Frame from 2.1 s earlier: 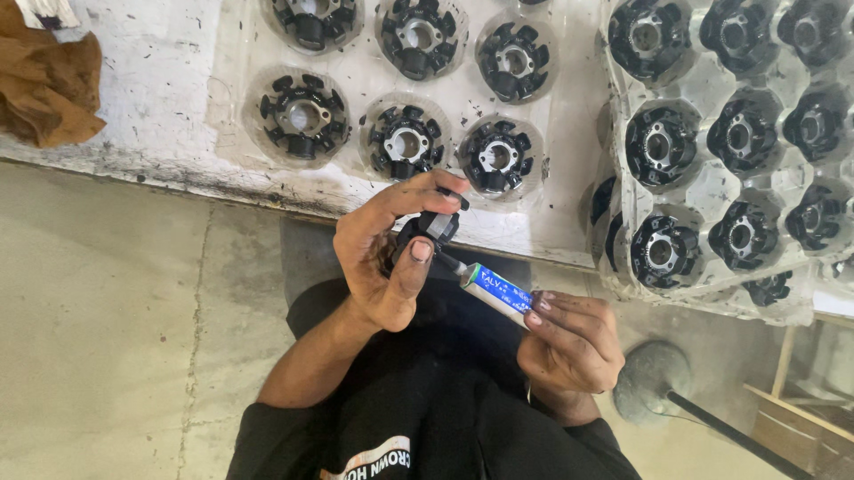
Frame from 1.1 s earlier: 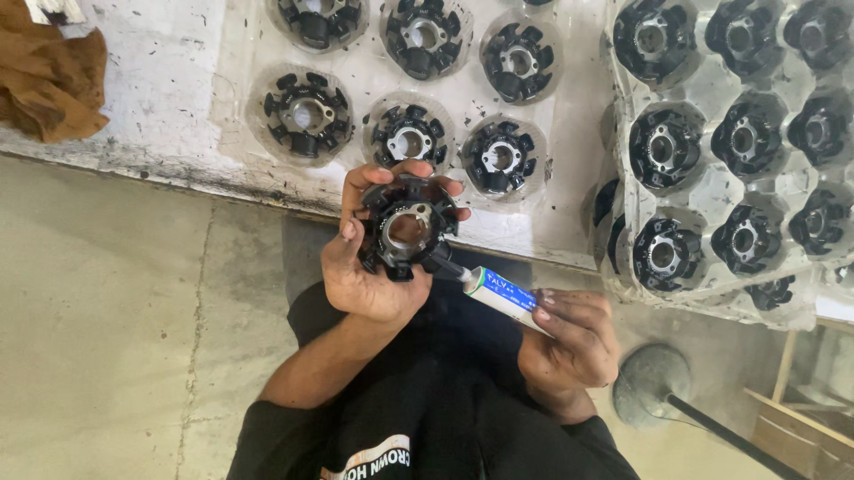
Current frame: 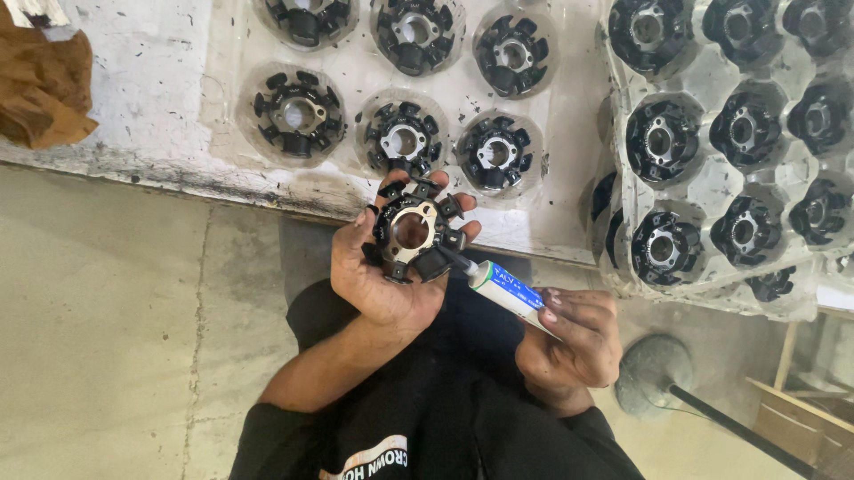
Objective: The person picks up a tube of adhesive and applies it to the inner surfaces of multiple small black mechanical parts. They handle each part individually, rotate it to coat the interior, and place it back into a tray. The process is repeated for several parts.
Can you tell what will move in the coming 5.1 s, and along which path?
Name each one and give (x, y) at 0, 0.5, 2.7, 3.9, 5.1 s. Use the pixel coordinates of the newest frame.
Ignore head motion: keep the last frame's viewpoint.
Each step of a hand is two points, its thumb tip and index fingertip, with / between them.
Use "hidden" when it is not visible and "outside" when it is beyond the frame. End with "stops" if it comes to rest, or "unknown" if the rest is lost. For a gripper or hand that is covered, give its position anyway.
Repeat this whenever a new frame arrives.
blue and white adhesive tube: (510, 292) (506, 295) (508, 258) (495, 299) (501, 291)
round black stator: (412, 231) (418, 228) outside stops
round black stator: hidden hidden outside (432, 262) (401, 227)
left hand: (360, 215)/(402, 172) (366, 200)/(421, 177) outside (411, 276)/(431, 225) (333, 229)/(376, 177)
right hand: (536, 302)/(548, 312) (541, 302)/(546, 317) (523, 277)/(524, 256) (520, 304)/(535, 319) (518, 300)/(542, 316)

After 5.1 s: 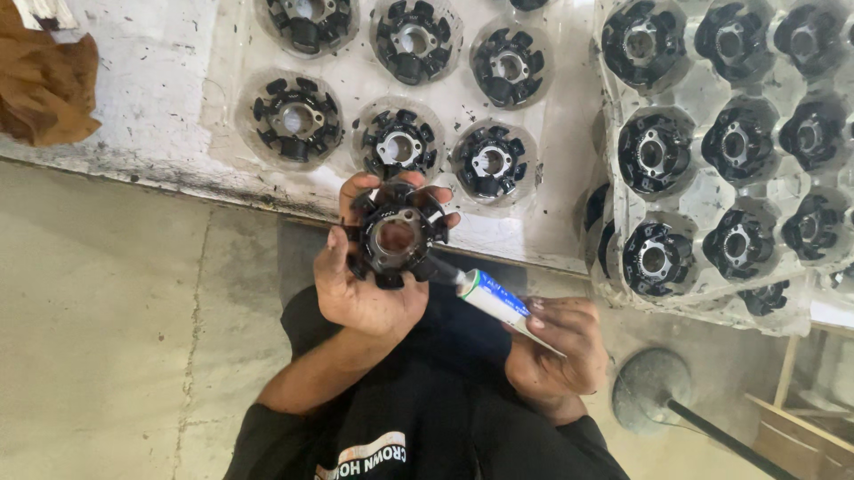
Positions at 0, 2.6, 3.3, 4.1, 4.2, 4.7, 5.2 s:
blue and white adhesive tube: (496, 300) (478, 247) (488, 236) (503, 202) (511, 202) (534, 198) (443, 250)
round black stator: (396, 235) hidden outside stops
round black stator: outside outside (499, 88) (459, 247) (470, 252) (497, 258) (419, 216)
right hand: (513, 309)/(536, 326) (490, 264)/(500, 265) (499, 250)/(515, 258) (517, 224)/(519, 204) (525, 223)/(521, 204) (545, 219)/(542, 202) (461, 273)/(484, 262)

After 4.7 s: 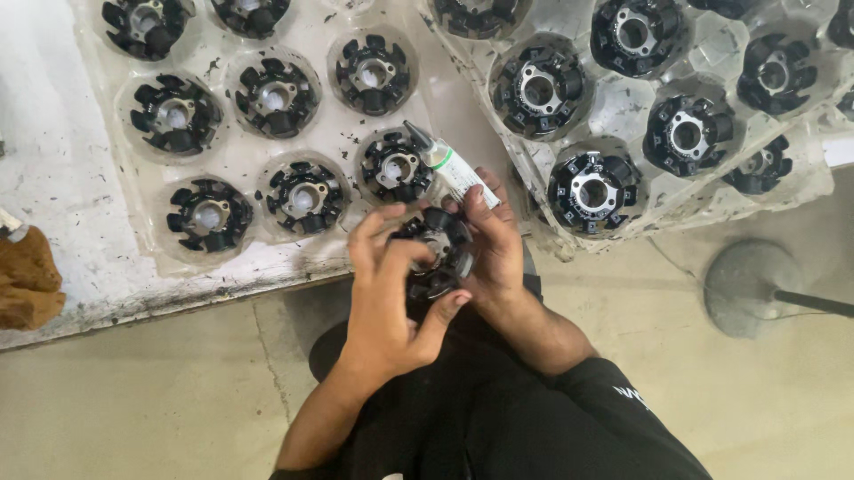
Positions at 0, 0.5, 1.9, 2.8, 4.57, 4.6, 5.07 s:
blue and white adhesive tube: (460, 175) (388, 265) (450, 306) (452, 299) (472, 264) (465, 263) (453, 245)
round black stator: (432, 253) (340, 249) (303, 302) (319, 280) (321, 15) (322, 0) outside
left hand: (469, 294)/(420, 247) (276, 258)/(318, 193) (296, 333)/(314, 267) (260, 304)/(290, 240) outside outside outside
right hand: (478, 190)/(474, 173) (415, 279)/(434, 259) (477, 308)/(489, 319) (474, 297)/(496, 311) (487, 275)/(507, 279) (480, 273)/(499, 276) (462, 257)/(477, 257)

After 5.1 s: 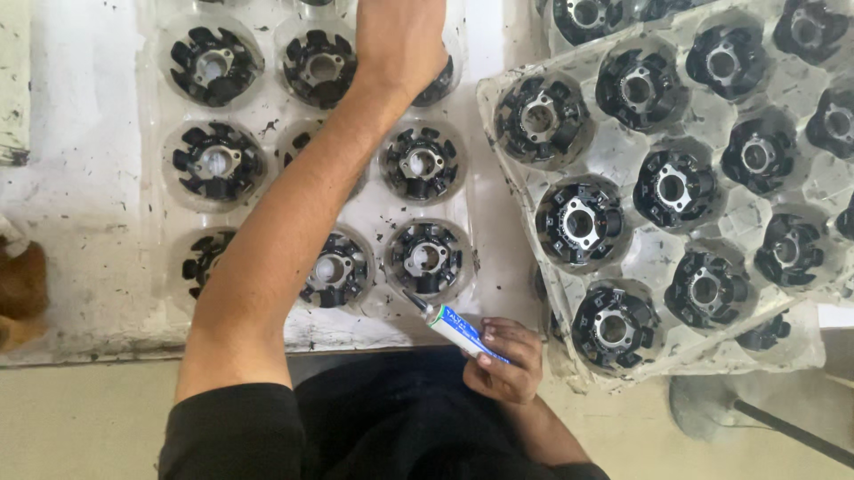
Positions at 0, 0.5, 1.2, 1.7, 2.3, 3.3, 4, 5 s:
blue and white adhesive tube: (460, 333) (459, 326) (465, 357) (468, 411) (470, 421) (479, 401) (473, 396) (449, 323)
round black stator: hidden outside (284, 375) (318, 445) (339, 414) (356, 373) (355, 362) hidden
left hand: (423, 33)/(420, 26) outside (286, 391)/(295, 314) (329, 468)/(357, 389) (339, 429)/(371, 366) (313, 350)/(356, 306) (306, 334)/(355, 301) unknown
right hand: (466, 345)/(484, 355) (471, 338)/(484, 345) (478, 363)/(501, 382) (491, 423)/(509, 446) (494, 425)/(503, 453) (498, 405)/(516, 436) (494, 408)/(512, 431) (458, 347)/(462, 348)

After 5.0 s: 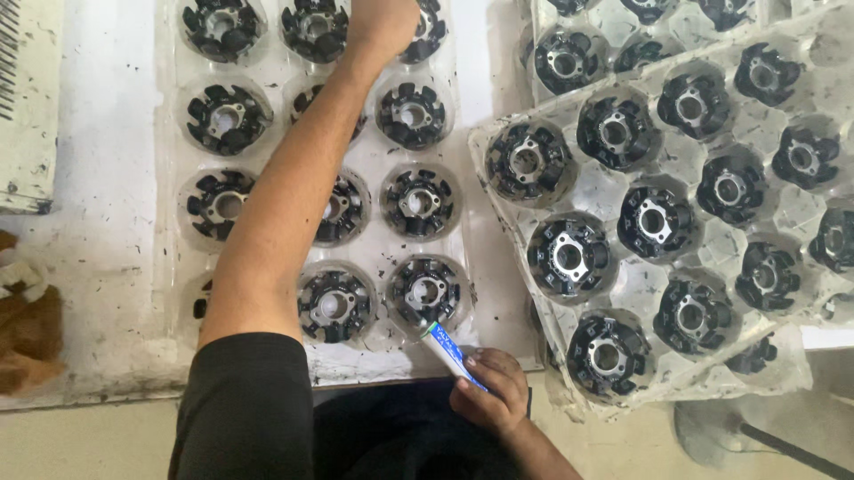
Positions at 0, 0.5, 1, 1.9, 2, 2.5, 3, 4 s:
blue and white adhesive tube: (450, 353) (451, 365) (447, 355) (469, 372) (465, 401) (470, 439) (472, 440) (479, 435)
round black stator: hidden hidden hidden (363, 386) (364, 398) (371, 440) (373, 422) (378, 392)
right hand: (459, 376)/(463, 378) (454, 388)/(464, 389) (454, 377)/(461, 380) (484, 382)/(509, 386) (482, 405)/(510, 420) (492, 444)/(507, 470) (504, 444)/(511, 471) (493, 441)/(519, 466)

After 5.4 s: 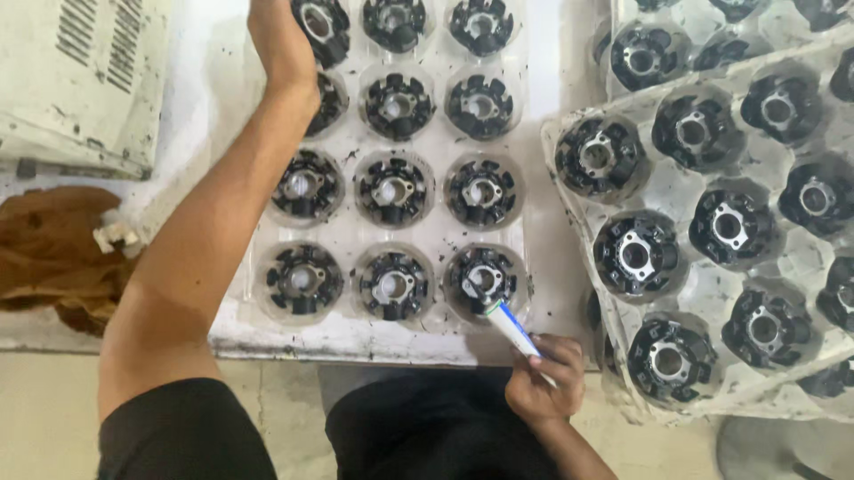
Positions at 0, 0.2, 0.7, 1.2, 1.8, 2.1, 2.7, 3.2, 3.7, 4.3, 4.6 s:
blue and white adhesive tube: (514, 331) (504, 331) (500, 339) (502, 333) (521, 331) (518, 355) (515, 397) (513, 420) (514, 422) (515, 424) (521, 411)
round black stator: (318, 25) (316, 15) outside outside hidden hidden hidden hidden hidden hidden hidden
round black stator: hidden hidden outside (410, 75) (431, 316) (395, 304) (405, 377) (420, 407) (427, 391) (418, 380) (412, 367)
right hand: (522, 343)/(537, 358) (515, 347)/(528, 358) (508, 358)/(522, 363) (508, 349)/(522, 358) (526, 340)/(555, 357) (524, 374)/(555, 367) (524, 412)/(565, 424) (529, 424)/(568, 459) (539, 426)/(560, 462) (538, 429)/(563, 466) (534, 415)/(571, 457)

